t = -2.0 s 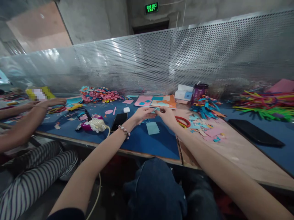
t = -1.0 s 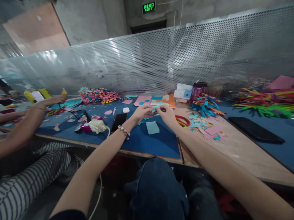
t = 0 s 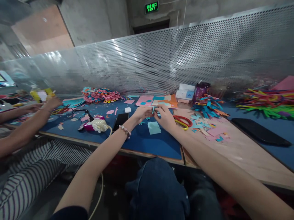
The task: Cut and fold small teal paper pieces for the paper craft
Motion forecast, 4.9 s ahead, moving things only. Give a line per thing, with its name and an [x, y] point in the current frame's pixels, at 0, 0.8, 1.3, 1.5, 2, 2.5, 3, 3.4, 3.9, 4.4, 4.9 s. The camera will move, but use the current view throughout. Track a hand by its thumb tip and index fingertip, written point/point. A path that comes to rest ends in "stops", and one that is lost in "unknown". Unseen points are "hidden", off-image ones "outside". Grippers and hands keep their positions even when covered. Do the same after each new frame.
left hand: [152, 108]/[153, 109] [154, 109]/[155, 110] [156, 112]/[156, 110] [156, 112]/[155, 111] [156, 113]/[155, 111] [157, 112]/[155, 112] [157, 114]/[155, 113] [157, 114]/[156, 114] [158, 114]/[156, 114] [157, 113]/[155, 113] [156, 111]/[155, 112]
right hand: [156, 113]/[153, 111] [159, 108]/[158, 106] [158, 110]/[158, 111] [157, 110]/[158, 111] [157, 111]/[158, 112] [158, 110]/[158, 112] [157, 111]/[157, 113] [158, 111]/[158, 113] [158, 111]/[157, 113] [158, 110]/[157, 112] [158, 111]/[157, 111]

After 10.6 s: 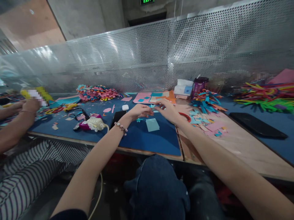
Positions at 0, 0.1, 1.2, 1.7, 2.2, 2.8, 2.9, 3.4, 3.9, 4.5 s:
right hand: [156, 107]/[154, 105] [156, 111]/[153, 110] [155, 113]/[153, 113] [155, 112]/[151, 112] [156, 112]/[152, 112] [156, 108]/[156, 109] [156, 108]/[156, 110] [156, 107]/[156, 110] [156, 107]/[155, 108] [157, 110]/[153, 107]

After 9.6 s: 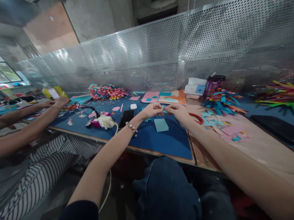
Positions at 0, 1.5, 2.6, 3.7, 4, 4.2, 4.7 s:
right hand: [165, 107]/[166, 111] [166, 107]/[165, 109] [167, 108]/[163, 105] [167, 107]/[166, 110] stops

